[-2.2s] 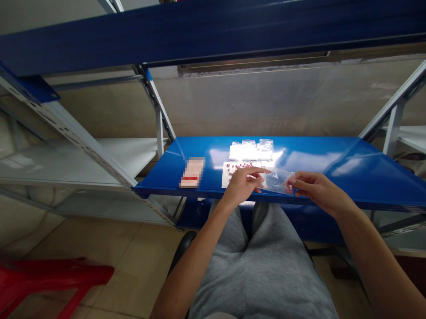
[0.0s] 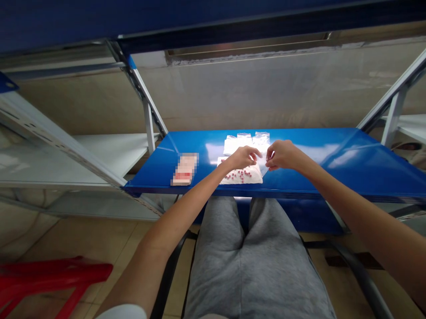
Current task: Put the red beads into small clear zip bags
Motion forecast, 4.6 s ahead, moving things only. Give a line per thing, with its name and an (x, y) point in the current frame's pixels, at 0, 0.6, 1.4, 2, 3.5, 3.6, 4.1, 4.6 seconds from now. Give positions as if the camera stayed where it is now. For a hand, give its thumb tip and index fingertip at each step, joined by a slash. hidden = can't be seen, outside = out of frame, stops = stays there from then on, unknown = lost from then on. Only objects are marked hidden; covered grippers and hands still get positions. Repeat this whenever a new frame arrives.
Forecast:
small clear zip bag: (262, 163) (257, 164) (258, 167) (260, 167) (264, 164) (264, 163) (278, 155) (277, 166)
left hand: (254, 163)/(261, 158) (250, 165)/(255, 165) (249, 164)/(255, 166) (249, 163)/(255, 167) (250, 163)/(257, 163) (251, 163)/(257, 161) (261, 160)/(257, 157) (264, 163)/(267, 160)
right hand: (265, 167)/(267, 166) (261, 169)/(262, 168) (257, 161)/(264, 167) (266, 160)/(268, 166) (260, 175)/(263, 179) (261, 174)/(264, 178) (265, 163)/(269, 168) (285, 164)/(293, 156)

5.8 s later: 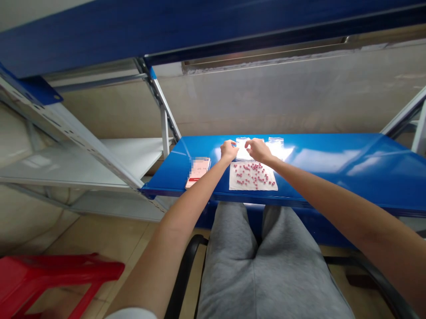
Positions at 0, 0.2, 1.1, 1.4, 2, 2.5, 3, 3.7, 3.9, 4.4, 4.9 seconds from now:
left hand: (238, 149)/(237, 144) (237, 148)/(236, 142) (220, 178)/(223, 175) (222, 179)/(224, 175) (222, 178)/(224, 176) (222, 179)/(225, 176) (222, 178)/(225, 176) (224, 175)/(228, 172) (232, 154)/(232, 153) (235, 145)/(236, 148) (235, 140)/(235, 141)
right hand: (250, 149)/(245, 150) (249, 148)/(245, 149) (300, 176)/(297, 173) (299, 177)/(295, 175) (297, 178)/(293, 175) (296, 178)/(292, 175) (296, 178)/(292, 176) (295, 177)/(291, 174) (284, 167)/(281, 162) (262, 156)/(258, 153) (254, 146)/(253, 144)

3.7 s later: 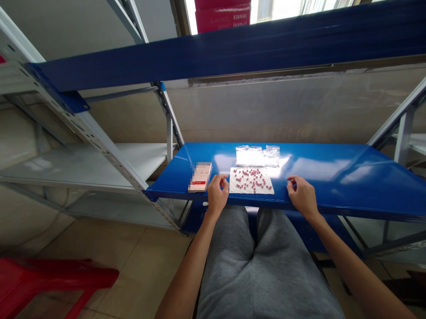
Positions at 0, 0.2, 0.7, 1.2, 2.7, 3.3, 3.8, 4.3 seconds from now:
small clear zip bag: (243, 156) (243, 156) (242, 155) (240, 153) (255, 178) (244, 186) (244, 186) (248, 193)
left hand: (225, 179)/(229, 176) (233, 159)/(233, 158) (235, 152)/(236, 155) (235, 147)/(235, 148) (260, 183)/(257, 167) (246, 193)/(243, 177) (247, 194)/(244, 178) (257, 199)/(254, 183)
right hand: (290, 182)/(287, 179) (280, 173)/(278, 168) (260, 162)/(256, 159) (253, 153)/(252, 151) (259, 180)/(258, 184) (258, 189)/(256, 191) (257, 190)/(255, 193) (253, 188)/(252, 190)

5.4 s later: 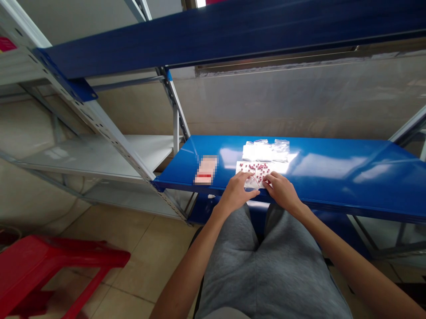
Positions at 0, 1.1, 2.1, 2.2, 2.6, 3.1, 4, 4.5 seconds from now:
small clear zip bag: (252, 183) (252, 182) (258, 188) (259, 190) (258, 189) (258, 190) (256, 195) (251, 193)
left hand: (258, 192)/(256, 176) (261, 188)/(255, 173) (267, 194)/(261, 177) (269, 196)/(263, 178) (269, 196)/(264, 178) (268, 195)/(263, 178) (267, 193)/(259, 179) (262, 192)/(255, 177)
right hand: (265, 182)/(265, 185) (288, 170)/(286, 170) (279, 178)/(279, 180) (275, 178)/(275, 181) (275, 180)/(273, 181) (276, 179)/(277, 181) (274, 191)/(275, 192) (261, 224)/(260, 223)

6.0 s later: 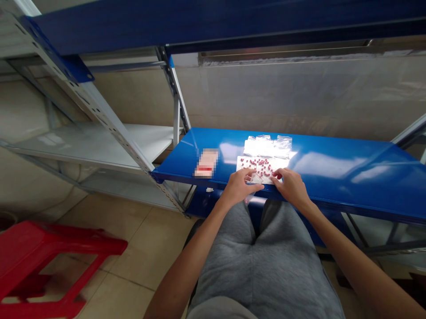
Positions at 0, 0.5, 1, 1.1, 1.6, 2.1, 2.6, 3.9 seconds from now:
small clear zip bag: (252, 189) (253, 190) (254, 191) (255, 191) (251, 191) (252, 189) (257, 188) (267, 185)
left hand: (264, 187)/(257, 172) (265, 190)/(259, 175) (267, 192)/(262, 175) (267, 193)/(262, 175) (263, 191)/(258, 175) (263, 192)/(259, 175) (269, 190)/(263, 174) (259, 176)/(259, 179)
right hand: (272, 177)/(274, 178) (273, 175)/(273, 178) (270, 173)/(266, 175) (276, 171)/(272, 173) (272, 174)/(269, 174) (273, 172)/(270, 173) (264, 185)/(264, 190) (278, 177)/(280, 175)

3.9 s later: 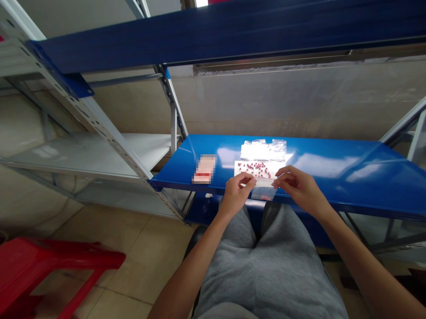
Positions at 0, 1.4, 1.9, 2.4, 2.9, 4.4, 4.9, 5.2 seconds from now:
small clear zip bag: (264, 189) (265, 195) (267, 196) (278, 196) (293, 176) (288, 182) stops
small clear zip bag: (279, 150) (279, 150) (279, 150) (279, 150) (279, 150) (279, 150) (283, 148) (288, 148)
left hand: (256, 180)/(256, 183) (265, 184)/(264, 187) (267, 187)/(267, 189) (273, 193)/(271, 185) (289, 179)/(285, 174) (276, 152)/(274, 151) (278, 145)/(280, 143) (281, 143)/(277, 139)
right hand: (274, 180)/(276, 178) (265, 185)/(267, 191) (267, 187)/(270, 193) (275, 184)/(278, 189) (300, 171)/(305, 160) (287, 153)/(289, 155) (285, 150)/(287, 153) (293, 151)/(293, 154)

